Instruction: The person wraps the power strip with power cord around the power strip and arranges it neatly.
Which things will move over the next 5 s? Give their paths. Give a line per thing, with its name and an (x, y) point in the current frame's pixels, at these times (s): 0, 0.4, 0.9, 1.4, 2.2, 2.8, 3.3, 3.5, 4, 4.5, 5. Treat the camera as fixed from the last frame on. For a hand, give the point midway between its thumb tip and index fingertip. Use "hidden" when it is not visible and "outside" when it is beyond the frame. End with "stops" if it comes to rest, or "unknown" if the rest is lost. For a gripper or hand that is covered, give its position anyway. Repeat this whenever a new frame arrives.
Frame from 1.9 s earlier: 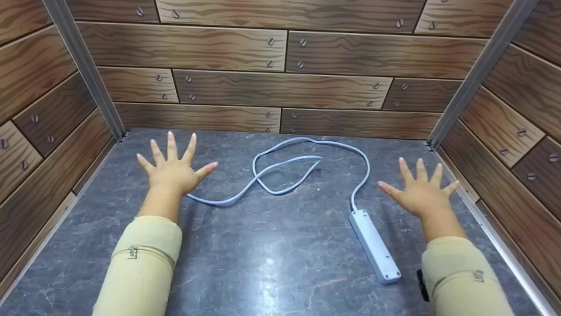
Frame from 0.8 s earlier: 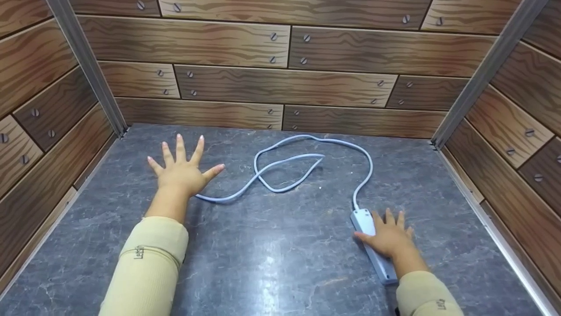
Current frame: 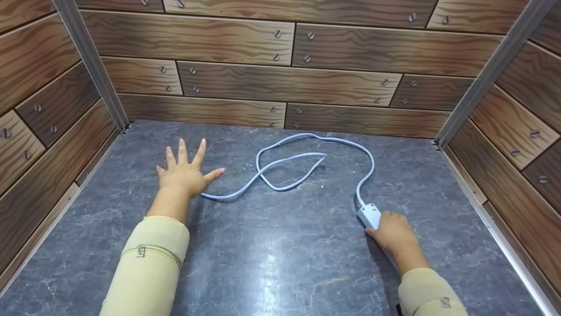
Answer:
light blue power strip with cord: (381, 235) (392, 226) (393, 209) (377, 186) (338, 182) (315, 192) (315, 193) (312, 194) (320, 183) (311, 173) (309, 164)
left hand: (225, 158) (224, 158) (224, 157) (231, 157) (294, 170) (310, 188) (307, 190) (302, 188) (291, 156) (294, 147) (315, 180)
right hand: (381, 226) (390, 217) (390, 206) (377, 187) (337, 185) (318, 195) (324, 199) (327, 202) (332, 195) (320, 188) (318, 181)

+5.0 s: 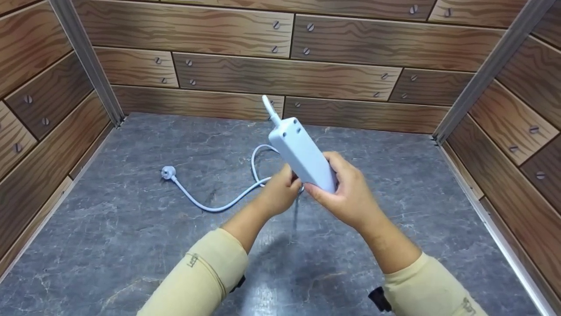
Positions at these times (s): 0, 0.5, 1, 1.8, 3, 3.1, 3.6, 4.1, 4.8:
light blue power strip with cord: (308, 159) (316, 150) (343, 160) (332, 194) (315, 188) (314, 188) (323, 166) (351, 141) (418, 126)
left hand: (313, 175) (319, 195) (319, 200) (313, 180) (319, 187) (319, 186) (300, 196) (286, 201) (269, 192)
right hand: (317, 176) (327, 164) (358, 169) (347, 197) (322, 191) (322, 191) (331, 175) (356, 152) (421, 126)

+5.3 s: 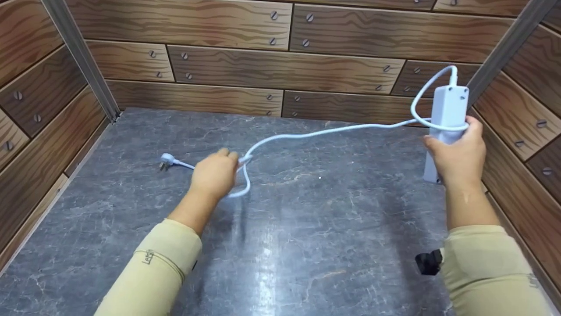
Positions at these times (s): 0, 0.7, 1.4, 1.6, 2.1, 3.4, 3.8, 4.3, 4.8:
light blue power strip with cord: (446, 132) (420, 144) (370, 164) (379, 160) (418, 153) (357, 152) (342, 148) (352, 145) (388, 137)
left hand: (246, 168) (254, 122) (258, 103) (230, 98) (191, 128) (301, 183) (309, 173) (299, 173) (295, 179)
right hand: (450, 132) (423, 146) (378, 171) (388, 168) (423, 161) (365, 160) (353, 158) (364, 154) (395, 151)

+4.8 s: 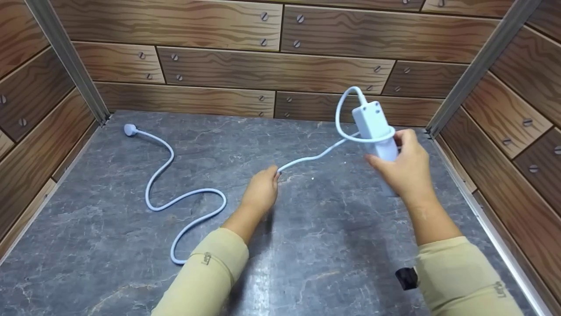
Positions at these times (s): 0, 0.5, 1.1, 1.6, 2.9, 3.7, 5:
light blue power strip with cord: (379, 137) (388, 136) (379, 150) (359, 171) (326, 192) (346, 155) (377, 160)
left hand: (287, 180) (284, 179) (285, 187) (299, 186) (271, 162) (281, 197) (271, 166)
right hand: (385, 151) (395, 150) (388, 163) (372, 179) (336, 196) (358, 168) (389, 175)

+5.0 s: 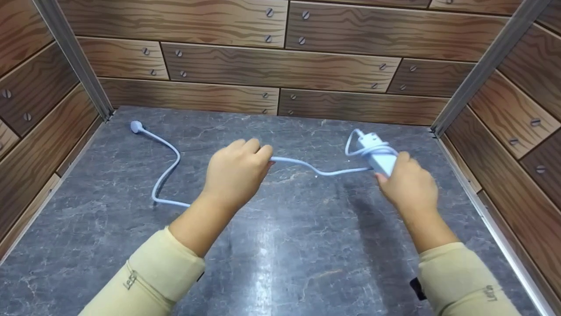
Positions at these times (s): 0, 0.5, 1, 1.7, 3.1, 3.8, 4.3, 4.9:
light blue power strip with cord: (382, 159) (359, 177) (336, 196) (323, 219) (333, 144) (346, 134) (376, 142) (370, 167)
left hand: (275, 164) (294, 151) (299, 134) (289, 140) (327, 203) (309, 181) (275, 186) (286, 184)
right hand: (394, 174) (374, 190) (352, 203) (334, 223) (335, 161) (359, 150) (389, 157) (382, 177)

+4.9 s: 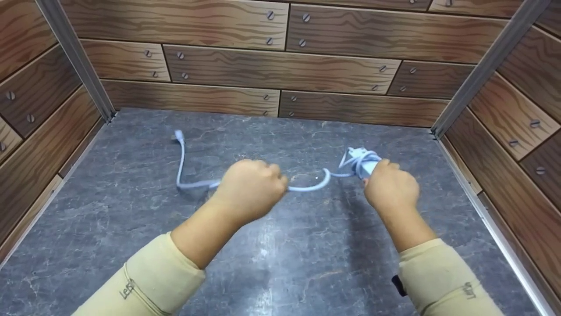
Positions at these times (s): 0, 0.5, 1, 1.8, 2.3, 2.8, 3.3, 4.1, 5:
light blue power strip with cord: (370, 169) (338, 196) (316, 215) (316, 231) (332, 181) (334, 149) (332, 138) (353, 149) (331, 194)
left hand: (287, 185) (309, 155) (298, 133) (278, 154) (285, 185) (304, 204) (307, 186) (274, 197) (296, 147)
right hand: (382, 178) (354, 202) (330, 218) (325, 232) (340, 197) (341, 163) (343, 158) (365, 161) (342, 199)

